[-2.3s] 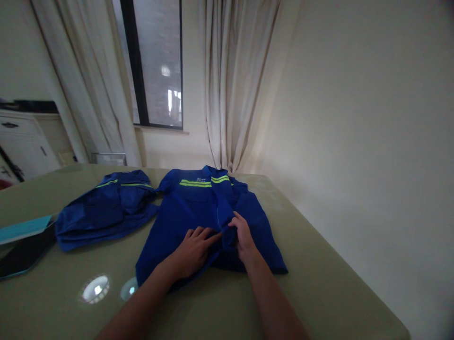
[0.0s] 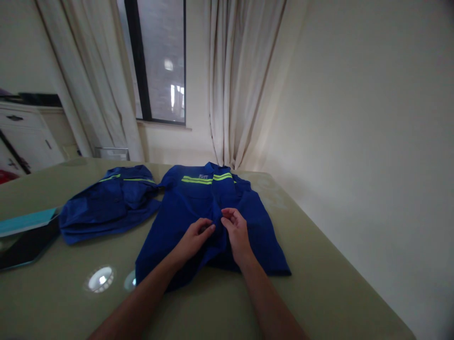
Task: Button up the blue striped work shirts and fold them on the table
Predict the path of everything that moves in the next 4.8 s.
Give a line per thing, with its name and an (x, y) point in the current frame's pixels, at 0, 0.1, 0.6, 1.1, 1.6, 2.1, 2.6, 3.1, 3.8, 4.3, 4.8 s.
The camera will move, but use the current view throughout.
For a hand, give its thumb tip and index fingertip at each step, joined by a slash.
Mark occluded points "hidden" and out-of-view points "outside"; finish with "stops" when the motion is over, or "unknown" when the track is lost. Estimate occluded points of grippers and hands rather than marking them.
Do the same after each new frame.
left hand: (216, 225)/(214, 230) (215, 224)/(212, 225) (209, 217)/(209, 220) (212, 222)/(211, 218) (211, 223)/(211, 222) (209, 226)/(212, 224) (207, 224)/(210, 223) (208, 227)/(211, 223) (213, 223)/(213, 226) (214, 225)/(216, 231) (210, 220)/(210, 226)
right hand: (222, 217)/(223, 211) (222, 216)/(223, 211) (221, 213)/(222, 214) (219, 217)/(217, 216) (219, 221)/(217, 220) (216, 224)/(213, 222) (213, 221)/(209, 228) (211, 222)/(211, 225) (214, 219)/(213, 226) (216, 221)/(215, 225) (227, 218)/(224, 218)

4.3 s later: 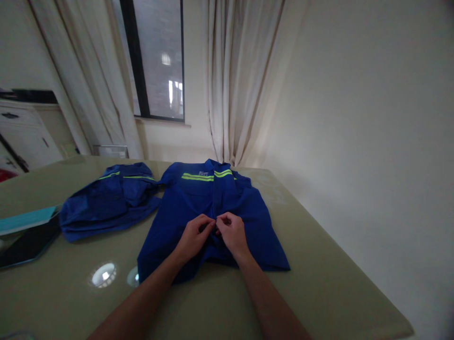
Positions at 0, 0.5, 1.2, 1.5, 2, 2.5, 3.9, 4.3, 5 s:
left hand: (215, 222)/(217, 228) (211, 217)/(211, 223) (214, 228)/(217, 222) (210, 223)/(212, 219) (207, 221)/(208, 221) (207, 223)/(209, 225) (211, 228)/(219, 225) (192, 240)/(198, 226) (113, 274)/(122, 263)
right hand: (217, 218)/(216, 221) (228, 214)/(225, 214) (219, 223)/(216, 220) (219, 218)/(219, 219) (216, 220)/(214, 220) (214, 224)/(212, 225) (216, 225)/(216, 227) (233, 247)/(235, 226) (303, 254)/(296, 256)

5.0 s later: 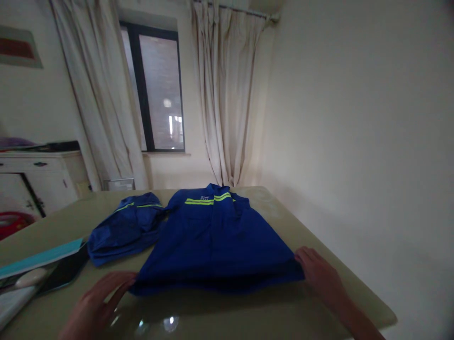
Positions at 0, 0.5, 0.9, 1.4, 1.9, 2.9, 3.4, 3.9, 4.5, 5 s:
blue work shirt with yellow stripes: (212, 236) (212, 244) (216, 241) (214, 244) stops
left hand: (133, 289)/(138, 282) (195, 250)/(200, 244) (206, 234)/(208, 235) (211, 245)/(217, 241) (215, 241)/(217, 237) (219, 237)/(220, 241) (218, 233)/(219, 236) (214, 229)/(215, 234) (214, 233)/(215, 230) (213, 236)/(216, 235)
right hand: (295, 258)/(291, 262) (233, 236)/(236, 233) (226, 235)/(223, 224) (214, 240)/(216, 236) (228, 234)/(226, 231) (228, 227)/(224, 223) (221, 233)/(217, 223) (227, 234)/(222, 234) (221, 232)/(220, 231) (218, 235)/(218, 239)

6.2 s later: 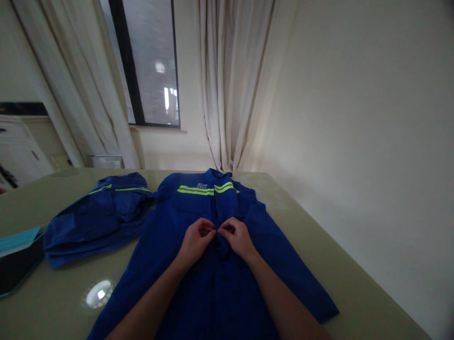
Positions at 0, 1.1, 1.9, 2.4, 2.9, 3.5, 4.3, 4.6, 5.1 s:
blue work shirt with yellow stripes: (215, 244) (213, 256) stops
left hand: (215, 231)/(214, 228) (214, 260)/(217, 239) (209, 225)/(216, 226) (215, 226)/(217, 226) (213, 222)/(215, 223) stops
right hand: (220, 231)/(220, 231) (219, 226)/(219, 217) (215, 230)/(222, 225) (222, 223)/(221, 223) (222, 219)/(221, 219) (219, 224)/(217, 223) (220, 220)/(214, 224) (219, 222)/(215, 223) (219, 222)/(218, 223)

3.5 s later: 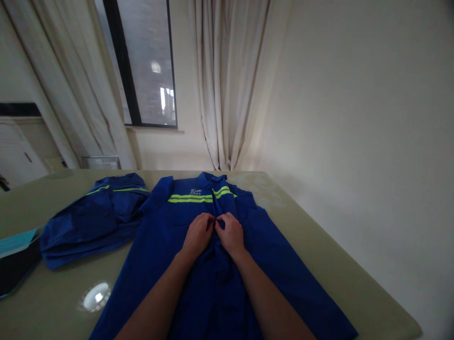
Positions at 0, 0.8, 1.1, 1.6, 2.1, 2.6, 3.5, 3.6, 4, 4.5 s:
blue work shirt with yellow stripes: (215, 251) (215, 252) (214, 251) (215, 252) (214, 251) (214, 256) (215, 260) stops
left hand: (210, 222)/(214, 222) (211, 222)/(214, 221) (210, 220)/(212, 219) (212, 221)/(214, 220) (213, 221)/(215, 222) (208, 235)/(213, 223) (210, 222)/(215, 217) (212, 221)/(215, 219) (217, 226)/(219, 221) (212, 221)/(215, 221)
right hand: (218, 222)/(215, 221) (218, 218)/(213, 222) (217, 220)/(213, 221) (218, 220)/(216, 221) (220, 218)/(218, 219) (219, 225)/(214, 216) (215, 219)/(220, 221) (217, 220)/(219, 222) (232, 209)/(226, 214) (219, 219)/(219, 217)

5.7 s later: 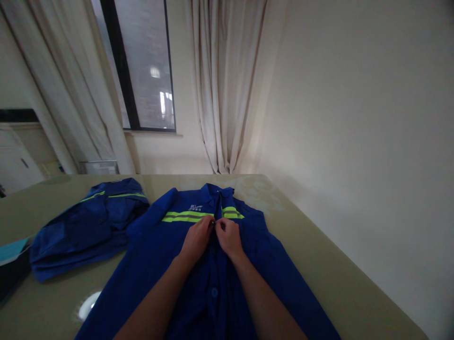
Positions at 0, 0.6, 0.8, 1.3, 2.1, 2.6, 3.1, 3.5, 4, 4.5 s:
left hand: (210, 226)/(215, 223) (211, 223)/(212, 219) (210, 223)/(212, 221) (212, 226)/(216, 222) (211, 232)/(213, 220) (210, 222)/(211, 220) (212, 217)/(217, 212) (208, 213)/(211, 210) (212, 211)/(214, 209) (211, 208)/(216, 207)
right hand: (218, 222)/(212, 226) (214, 226)/(212, 226) (215, 226)/(213, 226) (217, 221)/(215, 222) (217, 222)/(215, 221) (220, 211)/(219, 210) (220, 213)/(217, 206) stops

